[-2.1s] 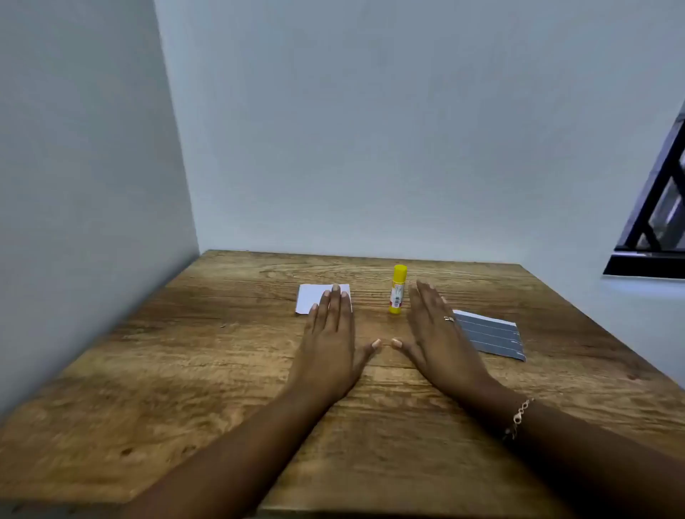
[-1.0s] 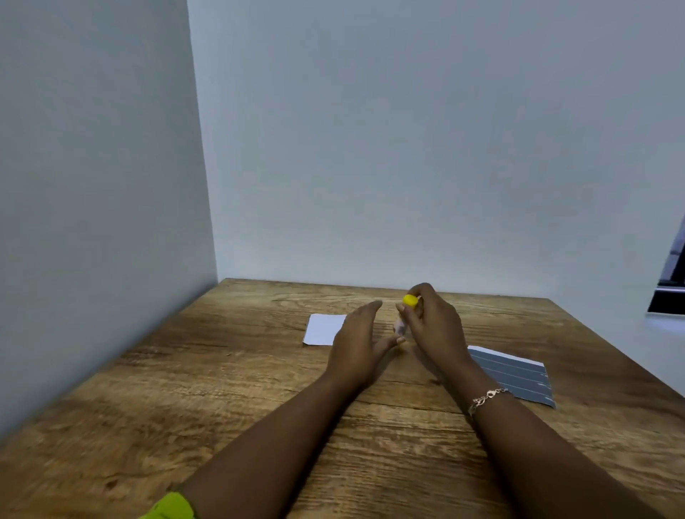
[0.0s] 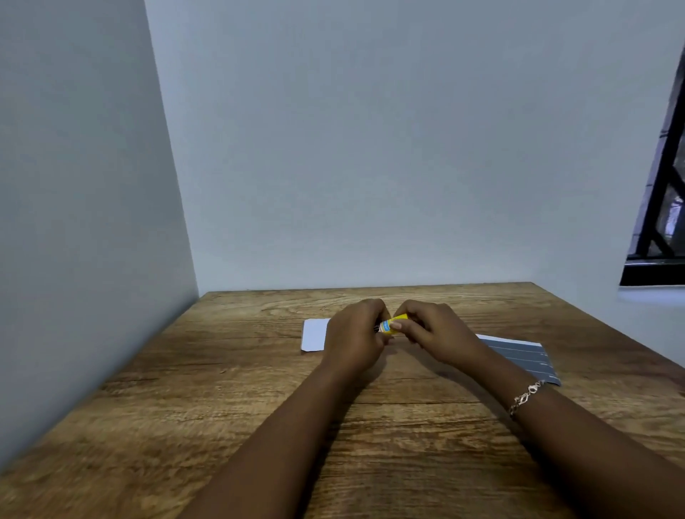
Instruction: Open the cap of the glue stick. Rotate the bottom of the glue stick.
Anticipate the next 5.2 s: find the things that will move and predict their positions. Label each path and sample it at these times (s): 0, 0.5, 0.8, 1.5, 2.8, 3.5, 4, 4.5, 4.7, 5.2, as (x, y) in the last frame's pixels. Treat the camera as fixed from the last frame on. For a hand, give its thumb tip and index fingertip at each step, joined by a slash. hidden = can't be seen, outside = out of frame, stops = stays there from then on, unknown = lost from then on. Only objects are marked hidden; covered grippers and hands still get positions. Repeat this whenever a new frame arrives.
glue stick: (384, 326) (386, 325) (381, 328) (385, 340) (376, 314) (370, 300) stops
yellow glue stick cap: (400, 320) (405, 317) (401, 320) (403, 335) hidden (442, 335) stops
left hand: (390, 331)/(385, 324) (394, 330)/(385, 318) (395, 340)/(383, 328) (390, 346)/(387, 344) (389, 309)/(369, 304) (384, 294)/(379, 289) (381, 288)/(378, 284) (384, 290)/(383, 286) stops
right hand: (390, 320)/(392, 322) (393, 324)/(397, 319) (391, 329)/(394, 318) (396, 336)/(389, 325) (369, 349)/(375, 336) (373, 318)/(368, 331) (385, 301)/(368, 326) (388, 301)/(373, 331) (380, 306)/(365, 324) (376, 315)/(358, 333)

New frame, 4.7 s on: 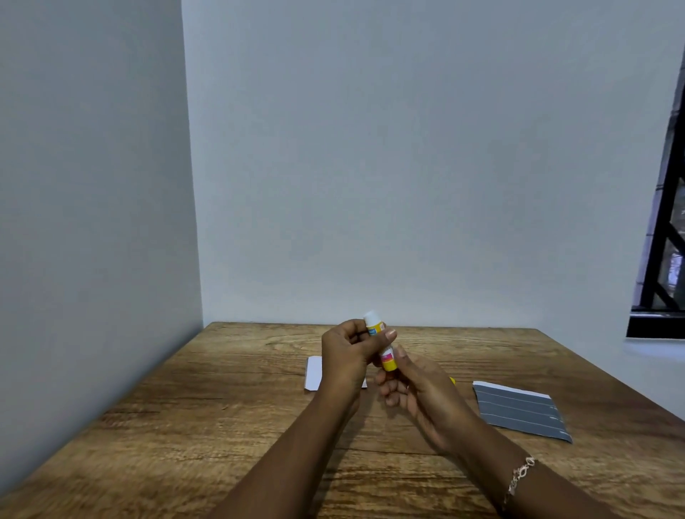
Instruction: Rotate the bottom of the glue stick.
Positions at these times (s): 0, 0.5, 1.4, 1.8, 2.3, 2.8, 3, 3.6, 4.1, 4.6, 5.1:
glue stick: (381, 341) (381, 344) (392, 347) (391, 349) (395, 348) (390, 346) stops
left hand: (394, 333)/(389, 331) (393, 333)/(392, 332) (400, 336)/(404, 332) (406, 347)/(396, 344) (406, 349)/(399, 343) (404, 347)/(396, 343) (401, 340)/(396, 333) (399, 337)/(393, 330) (402, 343)/(398, 337) (405, 344)/(400, 342) (400, 339)/(398, 338)
right hand: (389, 348)/(373, 366) (385, 357)/(366, 376) (389, 367)/(375, 374) (375, 383)/(373, 355) (379, 379)/(376, 351) (376, 380)/(374, 355) (384, 373)/(379, 356) (383, 371)/(377, 348) (381, 376)/(378, 354) (377, 379)/(378, 353) (374, 376)/(373, 355)

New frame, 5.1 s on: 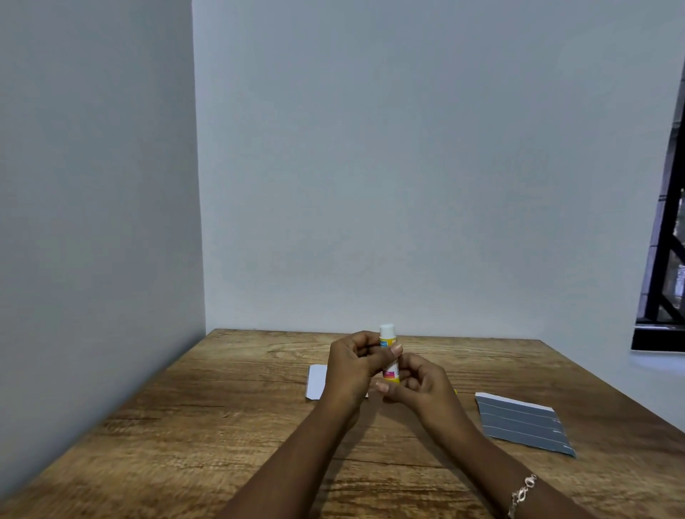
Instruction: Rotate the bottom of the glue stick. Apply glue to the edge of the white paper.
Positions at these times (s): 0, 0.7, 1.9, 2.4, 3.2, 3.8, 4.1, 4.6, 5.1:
glue stick: (390, 355) (388, 350) (388, 350) (389, 350) (384, 345) (383, 352) (357, 364) (355, 371) (354, 372)
left hand: (401, 349)/(398, 348) (396, 343)/(397, 342) (395, 343)/(399, 341) (400, 349)/(400, 347) (391, 342)/(395, 337) (370, 332)/(375, 331) (302, 340)/(298, 353) (307, 356)/(301, 362) (307, 362)/(304, 367)
right hand: (375, 386)/(374, 364) (378, 380)/(374, 361) (381, 378)/(376, 363) (378, 383)/(376, 364) (380, 381)/(374, 360) (384, 362)/(374, 374) (360, 373)/(359, 388) (358, 380)/(354, 390) (359, 380)/(358, 393)

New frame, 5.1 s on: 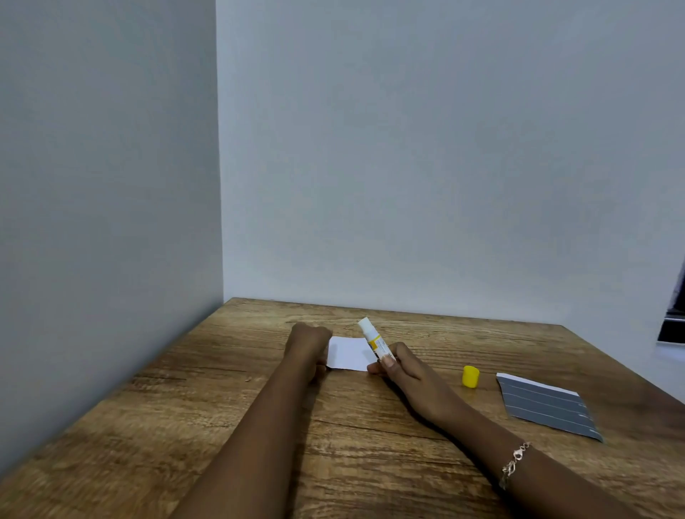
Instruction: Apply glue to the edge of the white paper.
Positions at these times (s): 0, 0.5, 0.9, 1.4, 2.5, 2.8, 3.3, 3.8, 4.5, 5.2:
glue stick: (378, 345) (380, 343) (381, 341) (425, 326) (405, 354) (399, 349) (391, 353) (397, 359) (409, 374) (420, 386)
white paper square: (352, 354) (357, 353) (358, 348) (359, 359) (362, 415) stops
left hand: (328, 333)/(323, 338) (346, 339)/(325, 337) (348, 347)/(326, 334) (339, 345)/(335, 341) (359, 391)/(351, 375) (359, 391)/(350, 374) (360, 392)/(350, 375) (359, 393)/(350, 379) (360, 396)/(351, 382) (369, 396)/(355, 380)
right hand: (383, 353)/(382, 366) (384, 351)/(380, 361) (386, 352)/(379, 360) (424, 334)/(413, 342) (391, 360)/(389, 357) (383, 354)/(386, 358) (377, 362)/(378, 361) (382, 370)/(383, 367) (392, 386)/(394, 388) (402, 401)/(408, 407)

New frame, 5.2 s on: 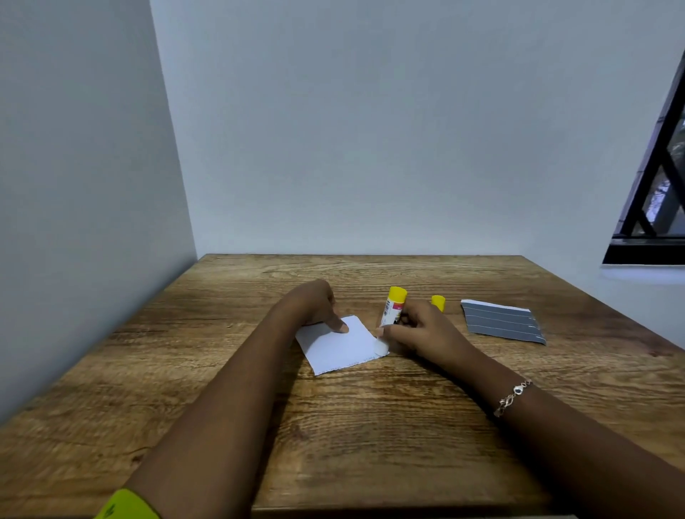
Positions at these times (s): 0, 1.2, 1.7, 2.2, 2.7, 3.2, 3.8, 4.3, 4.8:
glue stick: (391, 314) (402, 299) (375, 286) (371, 288) (362, 296) (355, 305) (363, 303) (383, 286) (388, 286)
white paper square: (341, 345) (331, 327) (335, 331) (336, 330) (332, 331) (329, 332) (329, 332) (339, 338) (335, 327)
left hand: (347, 329)/(334, 317) (312, 304)/(300, 289) (341, 322)/(332, 313) (340, 323)/(328, 311) (337, 322)/(328, 311) (334, 322)/(328, 312) (340, 309)/(339, 302) (346, 318)/(332, 306) (315, 300)/(301, 288)
right hand: (376, 328)/(381, 332) (385, 305)/(388, 309) (363, 293)/(365, 297) (357, 292)/(360, 293) (348, 305)/(350, 304) (340, 320)/(342, 319) (346, 309)/(348, 315) (370, 287)/(369, 296) (376, 287)/(376, 294)

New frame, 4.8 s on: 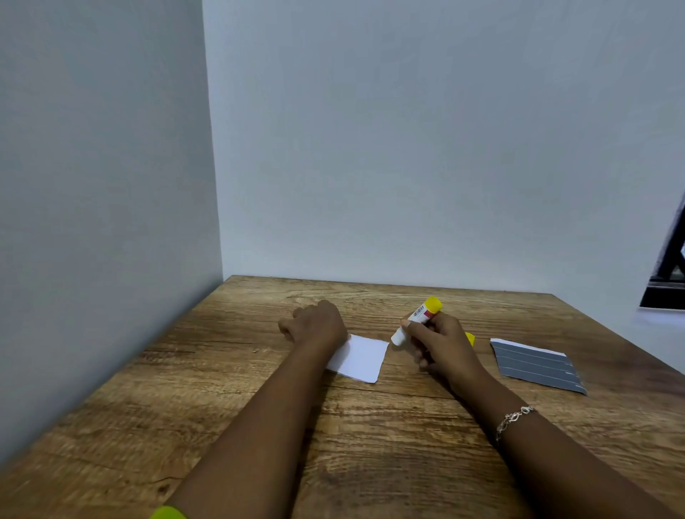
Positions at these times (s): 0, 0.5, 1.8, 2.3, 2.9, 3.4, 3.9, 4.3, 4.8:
glue stick: (416, 320) (401, 320) (381, 339) (382, 342) (420, 311) (424, 322) (424, 339) (412, 339) (388, 347)
white paper square: (358, 358) (360, 359) (355, 362) (353, 361) (367, 367) (372, 370) (370, 370) (372, 369) (363, 371)
left hand: (339, 330)/(325, 316) (360, 344)/(348, 330) (358, 345)/(346, 331) (359, 339)/(357, 323) (373, 343)/(359, 337) (369, 341)/(355, 334) (372, 345)/(357, 336) stops
right hand: (404, 320)/(403, 328) (388, 322)/(388, 320) (366, 351)/(369, 354) (368, 348)/(364, 352) (408, 309)/(403, 318) (409, 322)/(411, 334) (408, 341)/(414, 350) (396, 346)/(404, 357) (372, 360)/(373, 360)

